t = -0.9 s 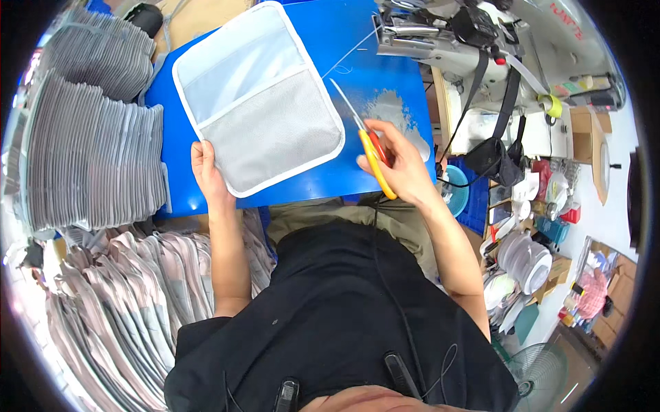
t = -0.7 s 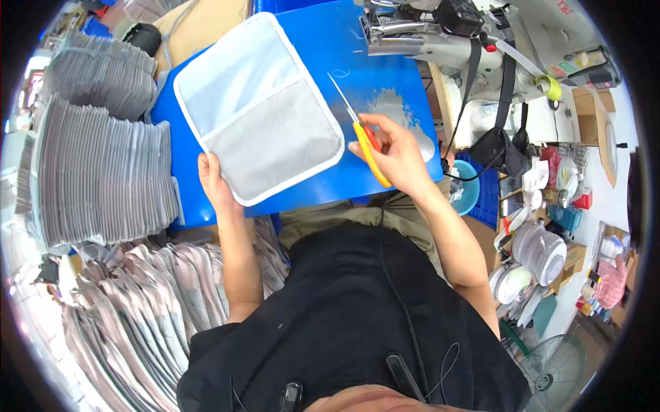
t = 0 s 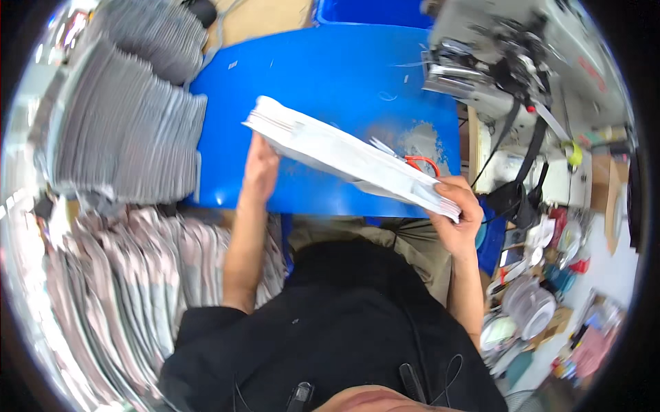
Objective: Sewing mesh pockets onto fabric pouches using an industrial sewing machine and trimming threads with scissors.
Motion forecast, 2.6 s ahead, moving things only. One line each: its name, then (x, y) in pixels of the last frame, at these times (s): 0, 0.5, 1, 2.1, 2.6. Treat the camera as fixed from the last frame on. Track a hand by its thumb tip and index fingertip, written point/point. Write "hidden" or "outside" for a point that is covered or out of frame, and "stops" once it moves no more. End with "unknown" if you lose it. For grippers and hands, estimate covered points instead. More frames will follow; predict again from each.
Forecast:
gray mesh-pocket pouch with white trim: (349, 159) (366, 172) (362, 152) (368, 177) (340, 176)
left hand: (277, 156)/(268, 113) (308, 163)/(301, 131) (258, 133)/(261, 130) (274, 158)/(275, 135) (280, 146)/(275, 110)
right hand: (427, 208)/(435, 188) (457, 206)/(464, 183) (453, 150)/(450, 124) (436, 188)/(446, 159) (442, 149)/(430, 143)

